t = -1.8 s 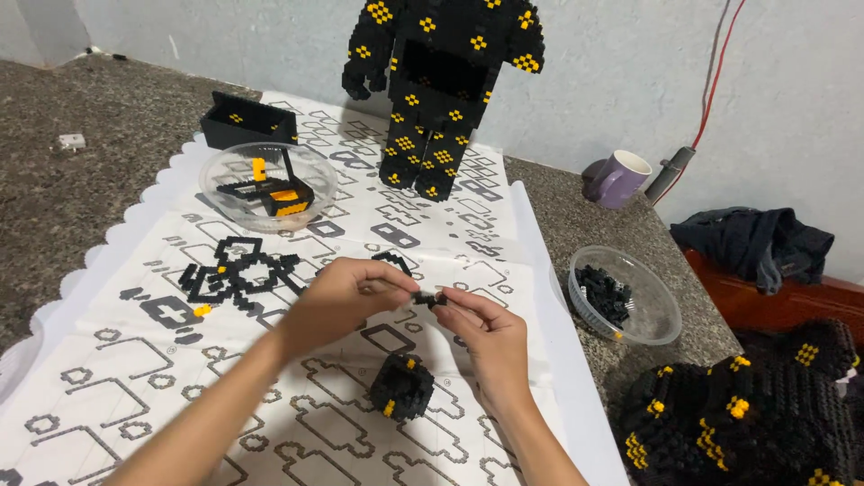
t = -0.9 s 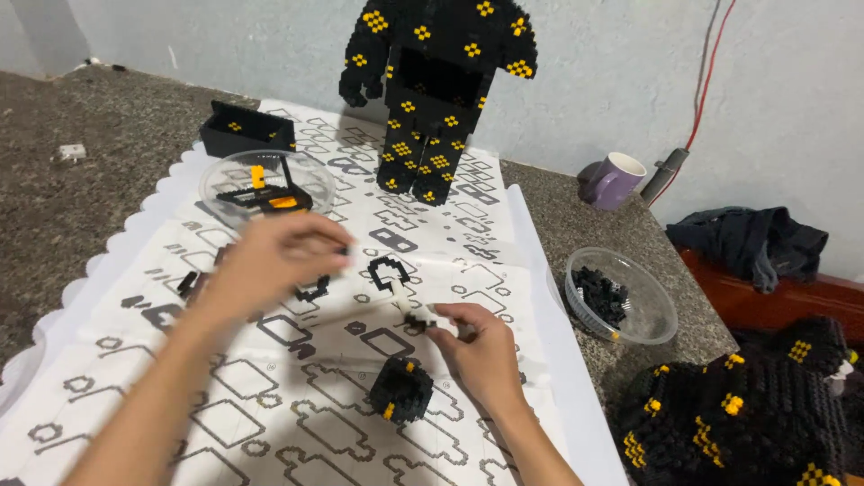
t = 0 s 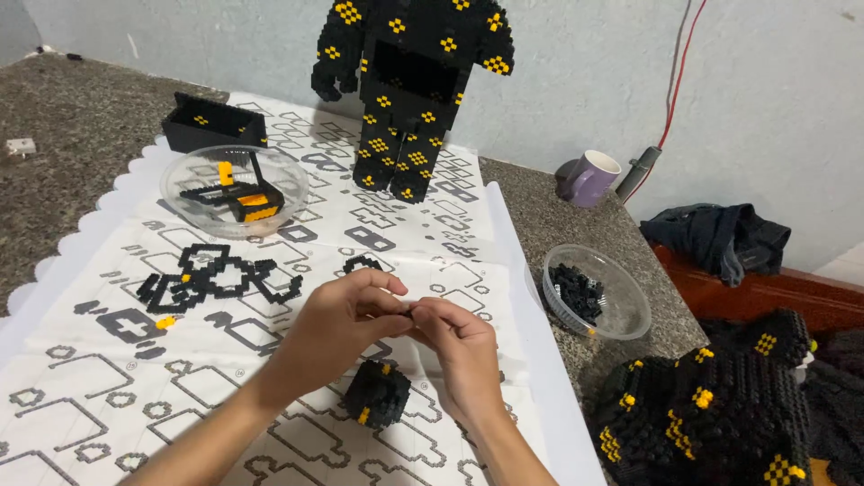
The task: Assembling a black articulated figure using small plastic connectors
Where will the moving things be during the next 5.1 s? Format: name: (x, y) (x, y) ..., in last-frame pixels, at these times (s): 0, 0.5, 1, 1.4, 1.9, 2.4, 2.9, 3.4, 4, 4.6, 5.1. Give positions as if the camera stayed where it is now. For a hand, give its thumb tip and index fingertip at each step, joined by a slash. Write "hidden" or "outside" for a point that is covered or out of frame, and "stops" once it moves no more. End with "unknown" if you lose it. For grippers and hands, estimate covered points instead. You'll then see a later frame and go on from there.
small black brick strip: (408, 311) (408, 314) (408, 309) (416, 307) (402, 327) (403, 326) (400, 324) (400, 324) (393, 323) (395, 309) (395, 306)
small white plastic tool: hidden hidden hidden hidden hidden hidden hidden (411, 300) (385, 304) hidden hidden
left hand: (406, 324)/(404, 297) (404, 324)/(406, 295) (409, 318)/(417, 306) (419, 314)/(429, 299) (387, 282)/(392, 275) (407, 342)/(407, 327) (387, 312)/(385, 293) (400, 301)/(407, 299) (355, 293)/(375, 297) (390, 314)/(397, 309) (391, 307)/(404, 301)
right hand: (418, 312)/(410, 309) (420, 310)/(408, 311) (423, 307)/(414, 307) (429, 305)/(427, 304) (443, 298)/(433, 293) (425, 309)/(423, 304) (438, 321)/(428, 305) (420, 330)/(420, 317) (416, 327)/(412, 323) (425, 315)/(420, 310) (414, 317)/(405, 299)

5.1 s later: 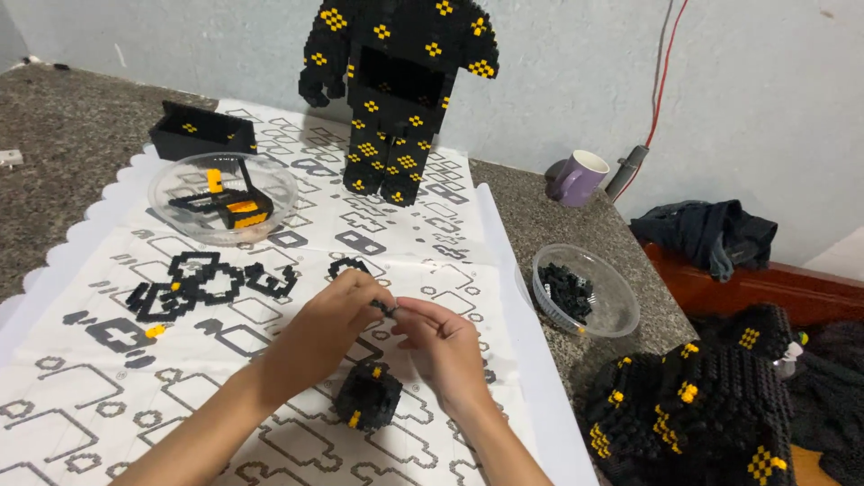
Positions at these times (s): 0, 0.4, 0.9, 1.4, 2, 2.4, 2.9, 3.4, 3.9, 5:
small black brick strip: (383, 308) (388, 299) (387, 297) (391, 295) (395, 297) (393, 296) (393, 296) (393, 296) (391, 296) (389, 327)
left hand: (378, 309)/(391, 303) (395, 314)/(399, 295) (389, 303)/(395, 288) (391, 305)/(394, 289) (396, 304)/(395, 293) (395, 302)/(392, 292) (396, 302)/(393, 295) (398, 305)/(396, 295) (395, 305)/(396, 292) (384, 304)/(393, 305)
right hand: (401, 318)/(393, 301) (402, 318)/(405, 300) (406, 313)/(404, 293) (415, 310)/(415, 290) (415, 310)/(415, 293) (414, 310)/(413, 292) (414, 311)/(413, 291) (414, 312)/(412, 291) (409, 312)/(410, 291) (402, 338)/(402, 314)

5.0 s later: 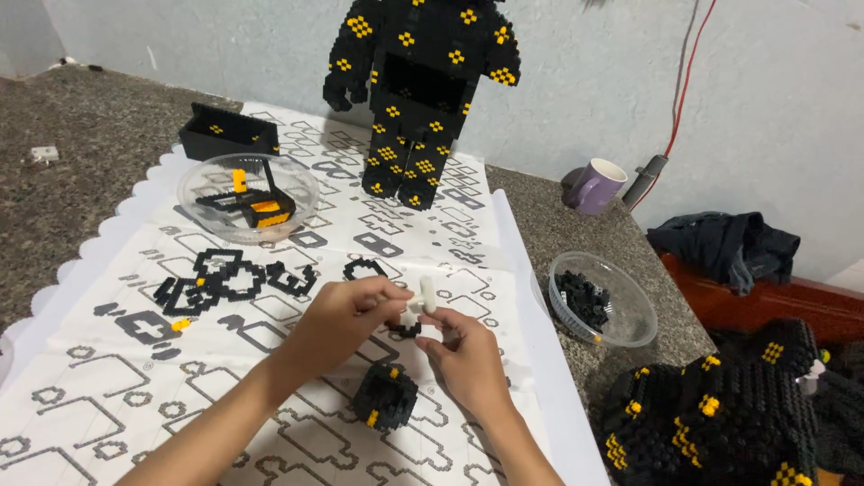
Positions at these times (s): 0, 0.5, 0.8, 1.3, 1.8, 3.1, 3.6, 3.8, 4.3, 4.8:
small black brick strip: (406, 328) (409, 332) (403, 329) (403, 329) (402, 326) (405, 329) (405, 329) (405, 329) (397, 334) (397, 308)
small white plastic tool: (427, 294) (421, 316) (419, 294) (405, 314) (410, 305) (413, 312) (398, 312) (383, 305) (385, 290) (415, 307)
left hand: (403, 304)/(411, 306) (409, 322)/(406, 329) (402, 301)/(412, 300) (384, 319)/(390, 317) (397, 302)/(408, 303) (398, 319)/(404, 320) (381, 317)/(389, 314) (376, 304)/(381, 301) (345, 294)/(373, 288) (402, 322)/(408, 309)
right hand: (419, 339)/(419, 316) (416, 345)/(416, 317) (409, 342)/(418, 315) (408, 340)/(421, 306) (412, 341)/(417, 309) (407, 351)/(434, 298) (409, 351)/(430, 302) (408, 351)/(430, 301) (399, 349)/(408, 317) (409, 333)/(421, 299)

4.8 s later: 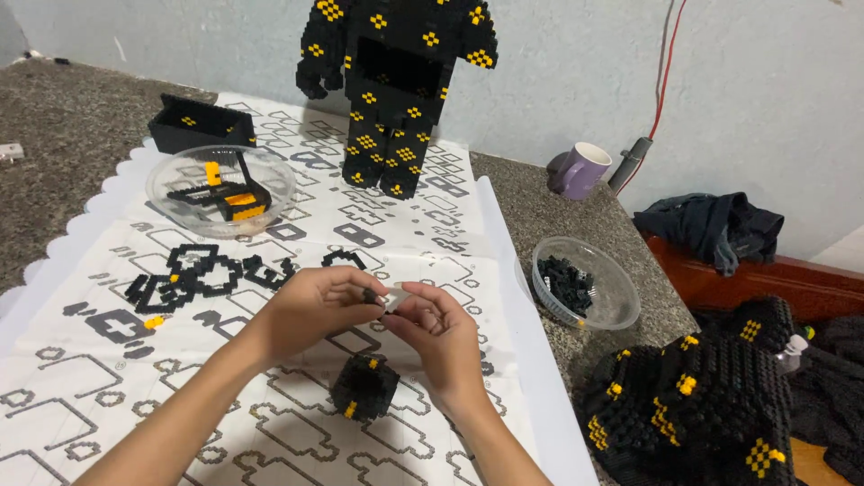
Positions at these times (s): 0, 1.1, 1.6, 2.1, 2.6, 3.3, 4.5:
hollow black and yellow brick segment: (365, 386) (375, 336) (377, 333) (367, 335) stops
left hand: (379, 312)/(385, 300) (375, 321)/(388, 307) (377, 319)/(386, 304) (370, 294)/(381, 281) (377, 308)/(386, 294) (381, 309)/(391, 297) (380, 305)/(382, 294)
right hand: (388, 323)/(400, 289) (381, 358)/(372, 320) (377, 359)/(376, 298) (375, 335)/(370, 303) (395, 312)/(387, 304) (396, 309)/(385, 302) (403, 309)/(388, 298)

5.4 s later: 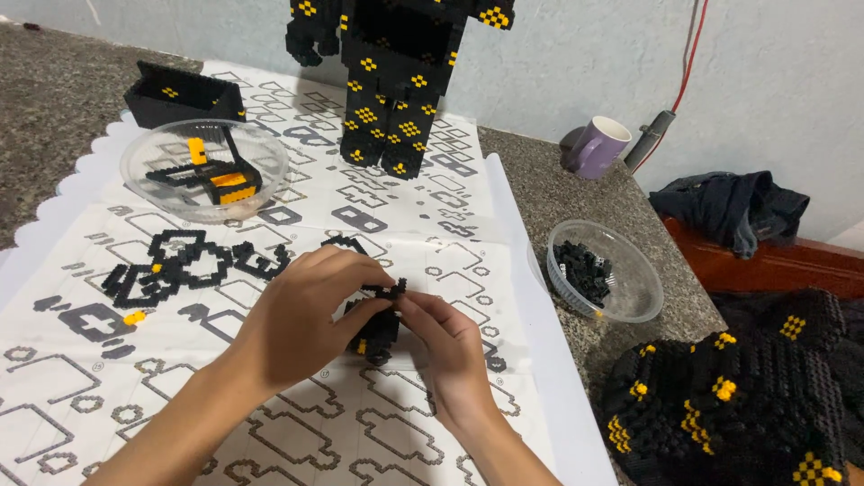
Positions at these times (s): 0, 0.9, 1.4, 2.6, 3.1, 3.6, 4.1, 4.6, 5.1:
left hand: (382, 301)/(385, 285) (380, 308)/(388, 295) (385, 308)/(390, 298) (367, 321)/(366, 308) (361, 349)/(370, 336) (368, 355)/(377, 339) (364, 360)/(372, 339) (351, 354)/(371, 320) (351, 314)/(367, 286)
right hand: (403, 304)/(387, 294) (402, 301)/(386, 297) (400, 304)/(383, 297) (391, 348)/(383, 291) (370, 364)/(373, 304) (372, 357)/(372, 307) (369, 356)/(376, 304) (361, 344)/(373, 293) (363, 347)/(375, 297)

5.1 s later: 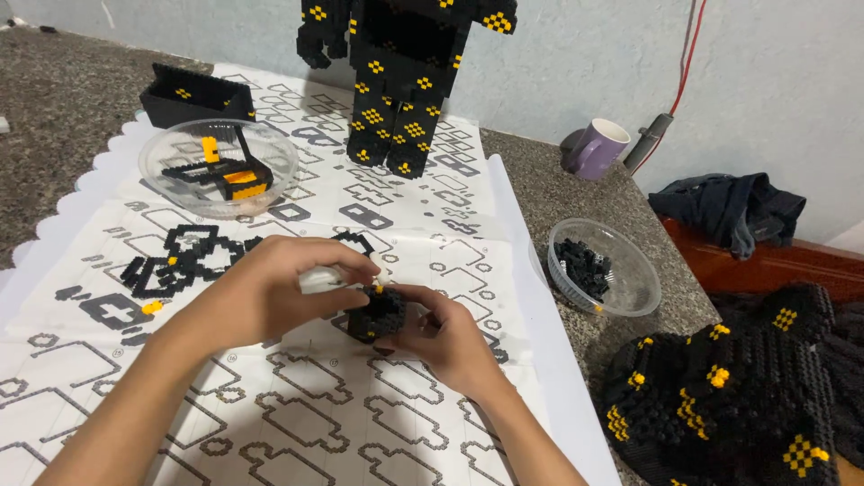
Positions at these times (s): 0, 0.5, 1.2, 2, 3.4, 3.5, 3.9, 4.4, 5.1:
hollow black and yellow brick segment: (377, 313) (377, 312) (381, 305) (376, 305) (377, 296) (378, 294) (378, 295) (380, 299) (375, 292)
left hand: (363, 305)/(379, 278) (361, 333)/(381, 318) (372, 328)/(378, 310) (370, 344)/(382, 319) (372, 319)/(390, 295) (371, 321)/(392, 297) (376, 320)/(398, 297) (378, 306)/(400, 288) (397, 301)/(415, 270)
right hand: (373, 338)/(384, 291) (376, 337)/(385, 290) (389, 326)/(396, 281) (398, 319)/(388, 284) (410, 308)/(396, 281) (407, 304)/(395, 280) (383, 327)/(398, 275) (396, 321)/(415, 279) (412, 299)/(418, 269)

